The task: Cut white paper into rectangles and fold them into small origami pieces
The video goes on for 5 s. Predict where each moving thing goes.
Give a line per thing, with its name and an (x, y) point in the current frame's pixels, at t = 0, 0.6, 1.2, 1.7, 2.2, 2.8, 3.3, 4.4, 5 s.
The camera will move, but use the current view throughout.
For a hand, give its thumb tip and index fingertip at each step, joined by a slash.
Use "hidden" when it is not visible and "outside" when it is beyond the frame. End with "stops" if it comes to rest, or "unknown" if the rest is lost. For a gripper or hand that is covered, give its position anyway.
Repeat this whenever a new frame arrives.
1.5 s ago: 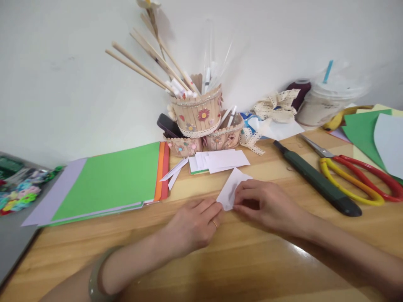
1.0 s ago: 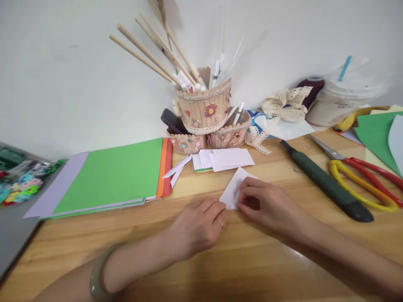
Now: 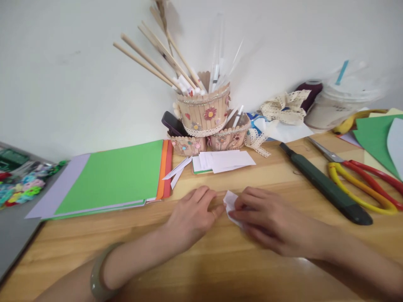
folded white origami paper: (232, 207) (239, 230) (242, 234) (241, 235) (242, 235) (243, 236) (242, 236) (234, 201) (233, 200)
left hand: (220, 207)/(219, 203) (225, 211)/(225, 204) (224, 212)/(225, 210) (222, 206)/(224, 209) (225, 210)/(223, 210) (229, 213)/(220, 212) (228, 215)/(221, 212) (225, 217)/(224, 218) (223, 223)/(222, 225)
right hand: (246, 225)/(232, 223) (237, 200)/(240, 203) (240, 201)/(236, 203) (236, 210)/(233, 213) (239, 215)/(235, 219) (235, 217)/(232, 217) (243, 211)/(227, 211) (243, 217)/(236, 220) (239, 212)/(240, 218)

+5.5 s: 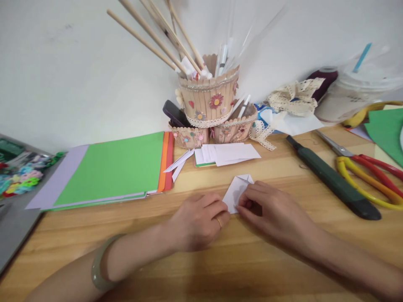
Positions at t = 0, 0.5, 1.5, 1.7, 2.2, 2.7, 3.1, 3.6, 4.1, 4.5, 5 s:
folded white origami paper: (237, 193) (236, 193) (246, 220) (246, 222) (245, 225) (244, 226) (244, 225) (228, 187) (233, 192) (230, 192) (230, 193)
left hand: (226, 216)/(226, 218) (232, 219)/(227, 216) (225, 211)/(229, 205) (223, 210)/(231, 204) (223, 211)/(229, 206) (222, 211)/(230, 204) (223, 211)/(229, 206) (217, 203)/(215, 207) (217, 203)/(215, 206) (218, 205)/(219, 203) (218, 204)/(217, 208)
right hand: (243, 203)/(245, 210) (247, 203)/(245, 209) (238, 194)/(238, 195) (239, 194)/(236, 199) (242, 205)/(237, 207) (242, 208)/(236, 208) (246, 209)/(234, 205) (265, 202)/(255, 203) (260, 202)/(255, 205) (255, 194)/(245, 193) (254, 200)/(246, 203)

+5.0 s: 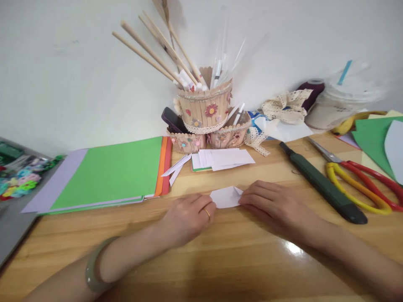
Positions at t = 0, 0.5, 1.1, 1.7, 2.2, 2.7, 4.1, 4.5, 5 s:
left hand: (213, 208)/(212, 211) (215, 207)/(215, 211) (211, 201)/(211, 205) (212, 202)/(213, 205) (212, 199)/(213, 207) (211, 200)/(210, 205) (221, 204)/(224, 207) (212, 208)/(220, 206) (212, 207)/(219, 208)
right hand: (247, 204)/(240, 207) (244, 199)/(243, 207) (241, 197)/(243, 204) (242, 196)/(244, 205) (240, 194)/(242, 202) (240, 195)/(242, 202) (250, 208)/(233, 203) (255, 208)/(238, 205) (266, 202)/(247, 206)

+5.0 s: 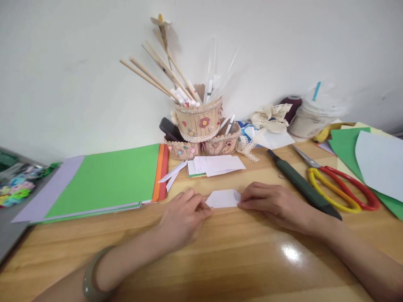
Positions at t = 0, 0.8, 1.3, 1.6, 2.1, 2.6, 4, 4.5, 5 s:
folded white origami paper: (223, 199) (217, 200) (217, 201) (219, 203) (218, 201) stops
left hand: (206, 211)/(213, 212) (208, 206)/(214, 203) (206, 205)/(207, 204) (208, 207)/(207, 209) (208, 209)/(209, 204) (206, 204)/(206, 208) (206, 207)/(204, 209) (199, 202)/(202, 208) (205, 213)/(213, 205)
right hand: (255, 204)/(238, 209) (235, 204)/(223, 200) (233, 206)/(226, 203) (233, 209)/(225, 205) (234, 205)/(228, 202) (228, 198)/(229, 203) stops

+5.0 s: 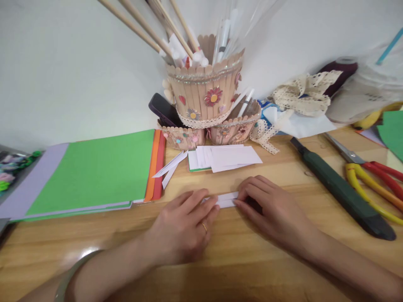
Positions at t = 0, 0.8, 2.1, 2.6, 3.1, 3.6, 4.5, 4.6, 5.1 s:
folded white origami paper: (224, 200) (221, 202) (212, 203) (211, 204) (216, 203) (225, 205) (221, 215) (221, 215) (224, 214)
left hand: (209, 220)/(220, 209) (207, 223)/(216, 208) (192, 217)/(214, 211) (194, 211)/(212, 210) (196, 217)/(210, 208) (201, 220)/(210, 211) (208, 207)/(205, 216) (208, 207)/(200, 214) (205, 206)/(206, 211)
right hand: (239, 198)/(240, 205) (238, 198)/(240, 204) (234, 227)/(219, 206) (234, 227)/(218, 207) (236, 228)/(219, 206) (262, 230)/(241, 209) (232, 202)/(231, 206) (232, 201)/(232, 205) (242, 197)/(241, 204)

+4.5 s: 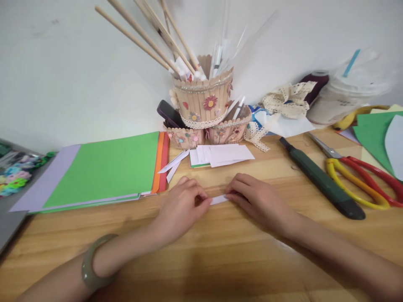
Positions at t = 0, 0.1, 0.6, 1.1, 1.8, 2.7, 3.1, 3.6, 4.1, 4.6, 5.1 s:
folded white origami paper: (219, 200) (219, 200) (222, 198) (220, 200) (224, 207) (228, 189) (197, 167) (174, 161) stops
white paper rectangle: (231, 155) (231, 155) (231, 155) (231, 155) (231, 155) (231, 155) (231, 155) (231, 155) (225, 183) (220, 183) (253, 150)
white paper rectangle: hidden hidden hidden hidden hidden hidden hidden hidden hidden (220, 188) (210, 180)
left hand: (208, 197)/(205, 204) (208, 198)/(201, 203) (205, 196)/(206, 200) (217, 203)/(220, 197) (214, 207)/(226, 217) (205, 195)/(210, 205) (181, 173)/(184, 179) (165, 168)/(154, 172) (211, 194)/(218, 171) (203, 192)/(206, 173) (198, 188)/(202, 186)
right hand: (228, 192)/(228, 196) (228, 191)/(229, 195) (237, 188)/(236, 194) (232, 200)/(231, 199) (236, 207)/(235, 215) (254, 185)/(242, 188) (267, 164)/(251, 160) (247, 164)/(243, 155) (251, 189)/(235, 186) (243, 185)/(238, 186) (276, 161)/(277, 156)

